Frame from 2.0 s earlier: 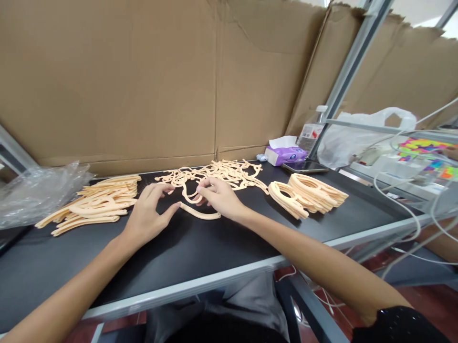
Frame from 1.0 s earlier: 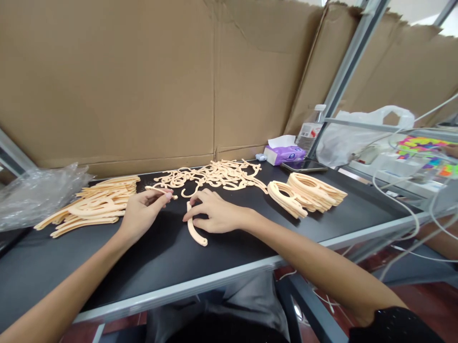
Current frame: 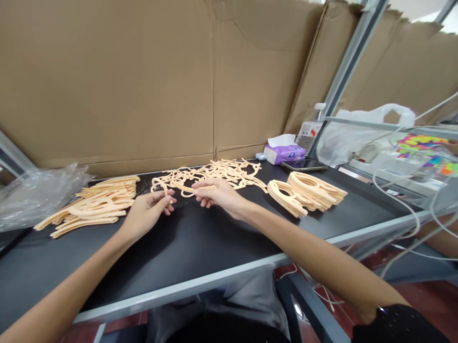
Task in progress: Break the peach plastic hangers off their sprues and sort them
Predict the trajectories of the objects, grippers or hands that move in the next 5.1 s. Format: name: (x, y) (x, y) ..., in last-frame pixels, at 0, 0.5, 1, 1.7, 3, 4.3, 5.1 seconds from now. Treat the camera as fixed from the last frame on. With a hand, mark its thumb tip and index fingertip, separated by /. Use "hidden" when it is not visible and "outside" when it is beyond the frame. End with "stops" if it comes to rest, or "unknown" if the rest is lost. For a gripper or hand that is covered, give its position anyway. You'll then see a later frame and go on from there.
curved peach hanger arm: (197, 189) (205, 180) (204, 200) (205, 200) (206, 198) (207, 198) (203, 194)
peach hanger hook: (161, 185) (164, 186) (165, 191) (169, 207) (172, 214) (175, 210) (165, 191)
left hand: (174, 197)/(176, 196) (178, 200)/(172, 200) (182, 208)/(175, 205) (182, 214)/(182, 215) (184, 217)/(187, 219) (185, 214)/(186, 216) (178, 199)/(176, 199)
right hand: (194, 193)/(190, 190) (197, 182)/(201, 196) (202, 205)/(196, 205) (201, 210)/(196, 211) (199, 205)/(193, 210) (198, 208)/(194, 210) (198, 194)/(195, 197)

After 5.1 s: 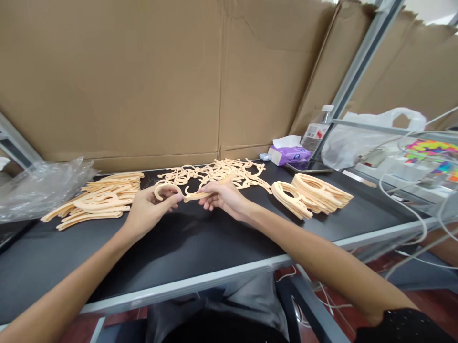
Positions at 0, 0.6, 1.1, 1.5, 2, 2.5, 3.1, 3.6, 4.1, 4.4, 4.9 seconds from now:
curved peach hanger arm: (208, 192) (209, 192) (198, 184) (199, 193) (203, 193) stops
peach hanger hook: (170, 188) (168, 185) (159, 162) (183, 190) (190, 189) stops
curved peach hanger arm: hidden hidden hidden hidden hidden (120, 203) (133, 208) (137, 210) (146, 213) (148, 210) (127, 224)
peach hanger arm with folded clip: hidden (120, 199) (120, 199) (120, 199) (126, 200) (132, 197) (143, 201) (146, 199) stops
left hand: (182, 196)/(180, 196) (190, 207)/(188, 209) (174, 187)/(174, 193) (186, 200)/(185, 204) (118, 203)/(126, 196) (132, 203)/(135, 202) (153, 207)/(153, 207) (152, 212)/(150, 213) (162, 215)/(161, 210) (161, 211)/(162, 211) (127, 182)/(131, 201)
right hand: (202, 191)/(199, 194) (198, 191)/(198, 196) (209, 180)/(215, 168) (194, 199)/(189, 193) (199, 195)/(195, 194) stops

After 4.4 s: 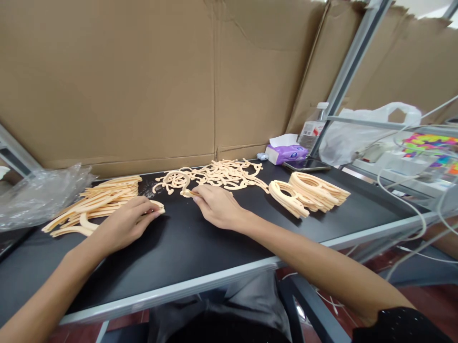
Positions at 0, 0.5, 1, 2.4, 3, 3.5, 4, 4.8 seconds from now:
curved peach hanger arm: (200, 196) (200, 196) (199, 201) (201, 197) (217, 187) (205, 201) stops
peach hanger hook: (185, 192) (186, 192) (188, 189) (188, 187) (197, 164) (186, 171) stops
curved peach hanger arm: (146, 213) (124, 228) (165, 207) (160, 201) (157, 197) stops
left hand: (159, 215)/(160, 214) (123, 187)/(128, 206) (150, 195)/(153, 195) (190, 203)/(189, 199) (180, 199)/(177, 196) (182, 203)/(181, 198) stops
right hand: (196, 198)/(192, 197) (196, 198)/(193, 198) (189, 204)/(192, 208) (192, 200)/(189, 196) (206, 186)/(197, 183) (197, 204)/(189, 192) (190, 196)/(186, 195) (190, 197)/(189, 196)

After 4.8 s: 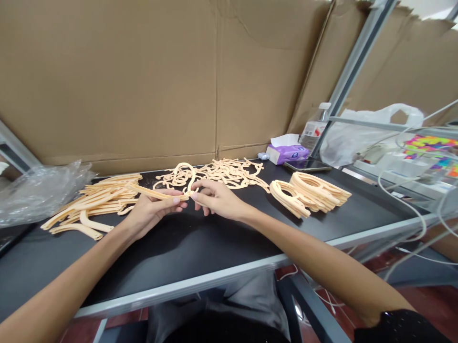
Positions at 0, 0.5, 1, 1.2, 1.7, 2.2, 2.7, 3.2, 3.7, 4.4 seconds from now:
curved peach hanger arm: (206, 202) (205, 202) (206, 203) (207, 203) (208, 202) (211, 201) (212, 200) (212, 201) (211, 197) (218, 194)
peach hanger hook: (186, 171) (185, 172) (186, 175) (185, 176) (184, 178) (184, 180) (183, 181) (184, 179) (183, 172) (195, 164)
curved peach hanger arm: (159, 194) (159, 197) (153, 200) (153, 200) (153, 201) (152, 201) (152, 200) (153, 200) (155, 195) (177, 201)
right hand: (192, 196)/(190, 195) (192, 198)/(190, 195) (191, 201)/(188, 197) (191, 201)/(188, 198) (190, 202)/(188, 199) (190, 204)/(186, 200) (191, 204)/(185, 198) (191, 203)/(186, 197) (192, 196)/(186, 189) (199, 187)/(196, 185)

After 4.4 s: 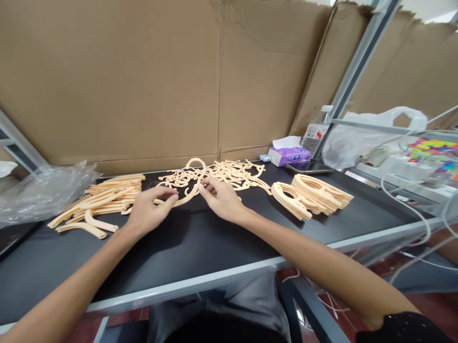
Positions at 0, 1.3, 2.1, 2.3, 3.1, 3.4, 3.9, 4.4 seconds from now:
curved peach hanger arm: (220, 195) (212, 203) (209, 204) (209, 204) (212, 203) (212, 203) (216, 207) (208, 199)
peach hanger hook: (198, 165) (193, 179) (193, 181) (193, 181) (193, 181) (191, 182) (187, 191) (168, 178)
curved peach hanger arm: (179, 201) (175, 216) (173, 218) (173, 218) (173, 218) (171, 215) (160, 223) (149, 219)
left hand: (177, 197)/(177, 196) (170, 199)/(175, 197) (96, 213)/(97, 210) (108, 211)/(111, 213) (140, 206)/(145, 198) (201, 207)/(199, 209) (214, 209)/(215, 208) (204, 200)/(205, 201)
right hand: (201, 188)/(198, 186) (214, 182)/(208, 184) (207, 195)/(200, 198) (207, 192)/(206, 200) (222, 185)/(219, 189) (214, 191)/(211, 190) (220, 174)/(211, 172) (221, 168)/(216, 165)

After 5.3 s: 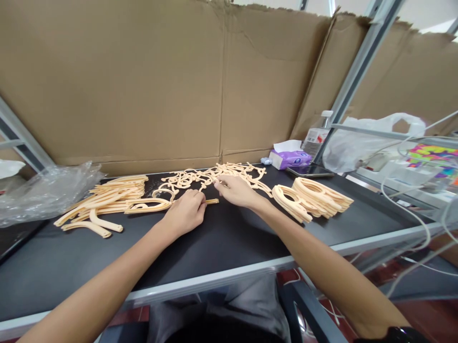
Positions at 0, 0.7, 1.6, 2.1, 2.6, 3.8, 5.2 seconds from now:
curved peach hanger arm: (203, 202) (199, 202) (197, 203) (197, 204) (195, 203) (184, 196) (193, 200)
peach hanger hook: (165, 189) (160, 188) (160, 188) (160, 193) (162, 187) (145, 183) (154, 187)
curved peach hanger arm: (147, 211) (144, 210) (144, 209) (146, 208) (144, 213) (136, 212) (140, 219)
wavy peach hanger clip: (223, 183) (223, 191) (224, 199) (224, 200) (225, 198) (213, 185) (230, 193)
wavy peach hanger clip: hidden hidden hidden hidden hidden (233, 170) (224, 157)
left hand: (203, 203)/(204, 207) (202, 200)/(199, 206) (204, 202)/(203, 206) (205, 203)/(206, 207) (204, 203)/(206, 206) (195, 191)/(195, 194) (206, 199)/(210, 200)
right hand: (217, 184)/(221, 191) (217, 192)/(220, 198) (218, 200)/(217, 203) (219, 201)/(217, 204) (218, 198)/(216, 202) (235, 169)/(234, 177) (239, 161)/(236, 164)

